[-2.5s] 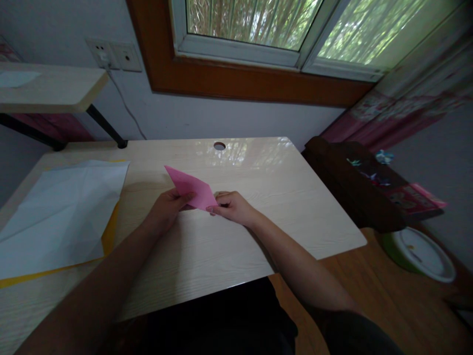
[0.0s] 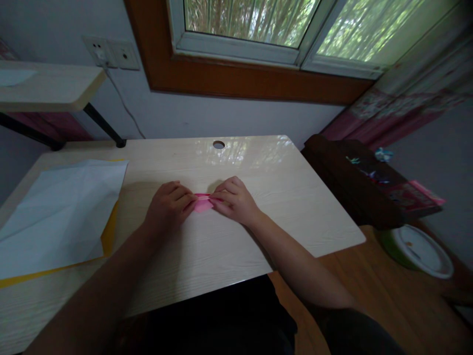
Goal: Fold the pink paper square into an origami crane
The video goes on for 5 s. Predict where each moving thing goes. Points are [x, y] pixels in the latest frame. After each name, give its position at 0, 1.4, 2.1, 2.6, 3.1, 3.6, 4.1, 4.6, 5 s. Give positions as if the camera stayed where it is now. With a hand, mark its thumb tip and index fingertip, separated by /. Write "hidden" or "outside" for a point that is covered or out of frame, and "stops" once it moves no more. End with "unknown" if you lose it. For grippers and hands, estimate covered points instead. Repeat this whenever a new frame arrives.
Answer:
left hand: [194, 202]/[198, 203] [188, 199]/[191, 198] [191, 202]/[195, 201] [196, 202]/[200, 203] [190, 199]/[191, 199] [182, 194]/[182, 194] [181, 194]/[183, 194] [184, 198]/[183, 202] [195, 206]/[198, 205]
right hand: [212, 202]/[211, 199] [231, 189]/[230, 190] [216, 201]/[214, 197] [210, 205]/[210, 202] [214, 202]/[214, 200] [219, 199]/[217, 197] [220, 199]/[219, 198] [216, 208]/[218, 205] [214, 206]/[212, 203]

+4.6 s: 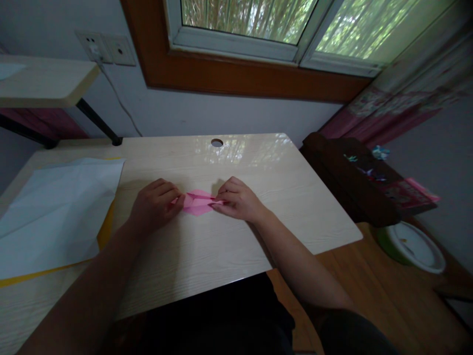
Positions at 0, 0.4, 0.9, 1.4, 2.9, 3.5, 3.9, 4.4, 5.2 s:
pink origami paper: [198, 202] [201, 202] [201, 202] [202, 205] [201, 202] [198, 198] [198, 197] [197, 195] [197, 189]
left hand: [182, 197]/[181, 201] [193, 205]/[196, 203] [194, 207]/[196, 200] [196, 209]/[201, 195] [195, 203]/[198, 205] [188, 196]/[190, 197] [188, 195]/[187, 196] [185, 193]/[185, 195] [177, 185]/[178, 180]
right hand: [214, 206]/[216, 203] [212, 205]/[210, 202] [209, 209]/[209, 196] [210, 208]/[212, 200] [211, 202]/[211, 202] [221, 197]/[220, 196] [222, 196]/[222, 195] [230, 187]/[229, 188] [224, 192]/[225, 197]

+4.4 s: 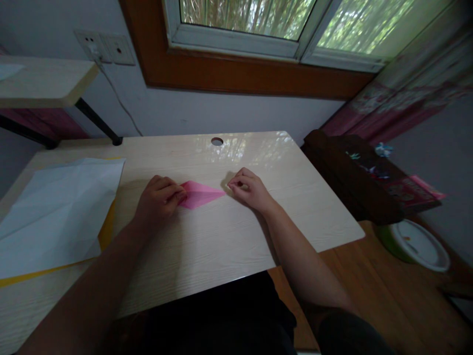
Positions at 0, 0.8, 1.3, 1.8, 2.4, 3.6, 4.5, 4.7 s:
pink origami paper: [197, 194] [198, 188] [192, 188] [193, 195] [196, 200] [205, 196] [209, 198] [211, 199]
left hand: [185, 193]/[186, 194] [177, 185]/[178, 179] [190, 195]/[187, 172] [187, 196]/[191, 194] [191, 204]/[198, 204] [197, 209]/[200, 209] [201, 214]/[203, 216] [202, 219]/[206, 218]
right hand: [230, 186]/[230, 187] [224, 191]/[225, 196] [220, 194]/[217, 194] [209, 214]/[208, 201] [211, 206]/[205, 199] [214, 206]/[211, 205] [214, 197]/[221, 197] [215, 198]/[223, 198]

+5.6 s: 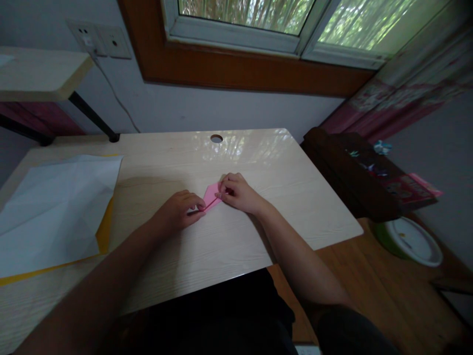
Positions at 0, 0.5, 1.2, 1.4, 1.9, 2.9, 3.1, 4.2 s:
left hand: [203, 213]/[203, 209] [202, 211]/[207, 208] [199, 215]/[201, 213] [199, 215]/[205, 217] [202, 216]/[210, 217] [198, 208]/[198, 209] [199, 207]/[197, 208] [197, 206]/[191, 211]
right hand: [217, 194]/[223, 196] [213, 203]/[218, 198] [211, 202]/[217, 199] [211, 202]/[217, 199] [210, 199]/[217, 197] stops

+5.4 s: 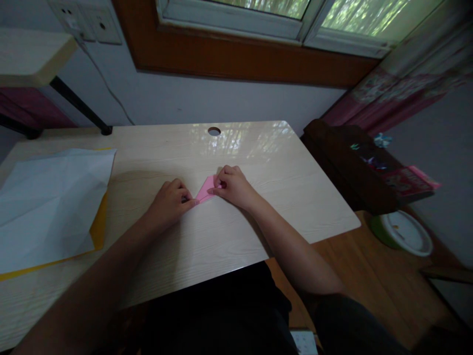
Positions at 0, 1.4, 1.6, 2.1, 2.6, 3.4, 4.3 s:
left hand: [198, 201]/[191, 204] [197, 205]/[207, 204] [199, 207]/[207, 204] [201, 207]/[212, 199] [202, 206]/[211, 198] [200, 203]/[212, 195] [206, 204]/[215, 194]
right hand: [209, 192]/[217, 188] [211, 189]/[219, 188] [216, 188]/[222, 189] [219, 191]/[224, 190] [219, 187]/[222, 188] stops

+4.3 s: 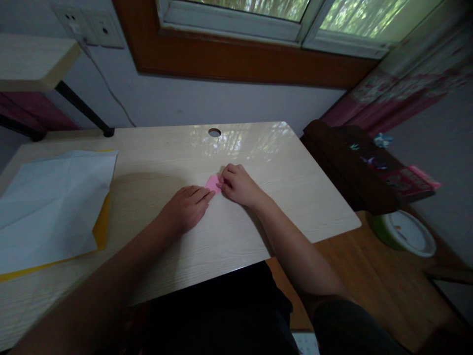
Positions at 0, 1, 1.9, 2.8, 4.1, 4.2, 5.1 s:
left hand: [206, 204]/[216, 195] [207, 205]/[216, 195] [209, 204]/[214, 191] [209, 204]/[213, 190] [190, 212]/[199, 215] [189, 212]/[199, 212] [197, 205]/[200, 204]
right hand: [220, 185]/[222, 185] [222, 183]/[222, 183] [220, 179]/[225, 171] [216, 185]/[214, 185] stops

